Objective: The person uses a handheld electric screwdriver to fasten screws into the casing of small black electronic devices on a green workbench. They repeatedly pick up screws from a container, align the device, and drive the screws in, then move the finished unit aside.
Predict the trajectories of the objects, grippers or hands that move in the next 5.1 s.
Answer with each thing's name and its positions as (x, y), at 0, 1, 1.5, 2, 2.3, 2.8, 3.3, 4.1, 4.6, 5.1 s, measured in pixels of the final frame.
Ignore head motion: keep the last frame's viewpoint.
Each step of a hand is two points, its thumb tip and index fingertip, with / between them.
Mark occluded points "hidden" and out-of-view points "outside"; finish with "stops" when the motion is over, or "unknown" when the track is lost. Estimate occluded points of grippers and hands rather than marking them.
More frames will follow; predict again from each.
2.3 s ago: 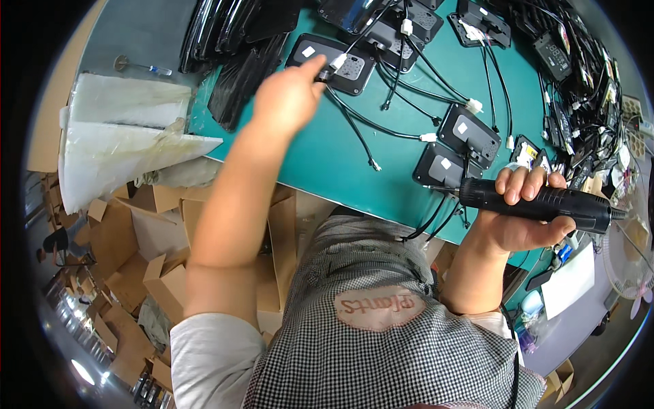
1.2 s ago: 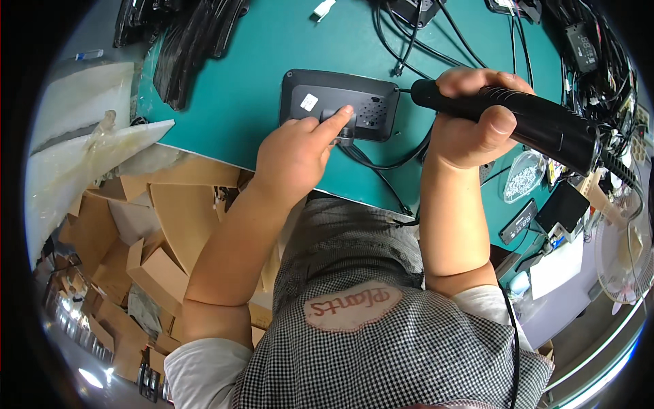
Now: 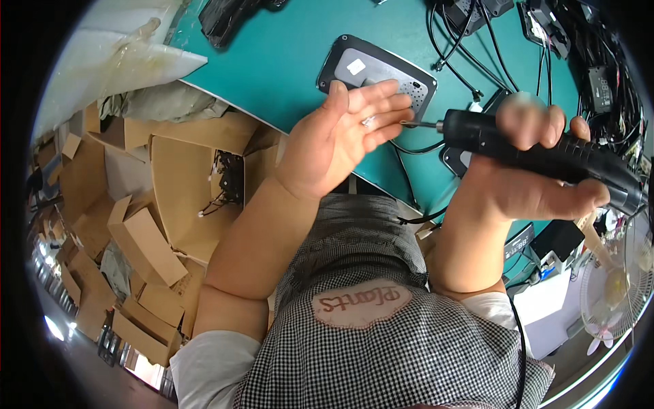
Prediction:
black electric screwdriver: (540, 150) (543, 165) (517, 174) (483, 179) (499, 138) (495, 130) (484, 118) (501, 100) (505, 98) (469, 29)
left hand: (344, 77)/(396, 86) (419, 134)/(424, 148) (387, 109)/(373, 83) (387, 113)/(370, 84) (389, 112)/(372, 85) (300, 102)/(363, 92) (346, 123)/(368, 116) (348, 111)/(356, 120) (374, 120)/(368, 131) (345, 80)/(318, 57)
right hand: (598, 224)/(589, 129) (592, 221)/(581, 142) (533, 218)/(538, 144) (454, 218)/(487, 138) (512, 153)/(504, 105) (578, 202)/(532, 85) (573, 186)/(513, 62) (597, 154)/(537, 45) (606, 150)/(546, 35) (557, 79)/outside

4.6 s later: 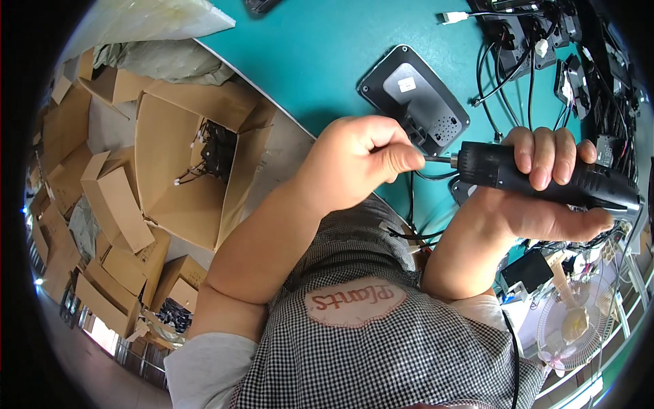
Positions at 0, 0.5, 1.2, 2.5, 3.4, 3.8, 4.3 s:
black electric screwdriver: (547, 177) (546, 111) (526, 72) (536, 93) (535, 188) (540, 190) (534, 189)
black display unit with cables: (414, 100) (416, 100) (419, 98) (433, 98) (448, 117) stops
left hand: (423, 154)/(408, 159) (388, 92)/(364, 58) (397, 99)/(379, 66) (416, 108)/(401, 75) (403, 104)/(445, 112) (415, 136)/(418, 143) (402, 106)/(408, 93)
right hand: (604, 241)/(603, 151) (594, 186)/(580, 85) (550, 93)/(527, 35) (512, 80)/(507, 46) (568, 250)/(567, 171) (578, 249)/(575, 174) (566, 258)/(571, 176)

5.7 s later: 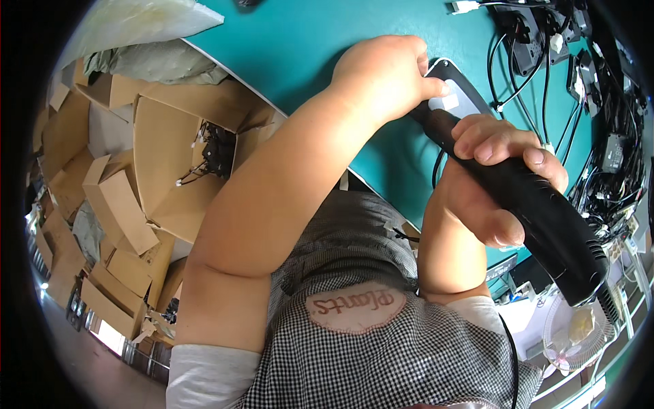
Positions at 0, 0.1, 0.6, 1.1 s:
right hand: (508, 264)/(544, 152) (507, 268)/(546, 154) (483, 259)/(527, 144) (469, 227)/(507, 135)

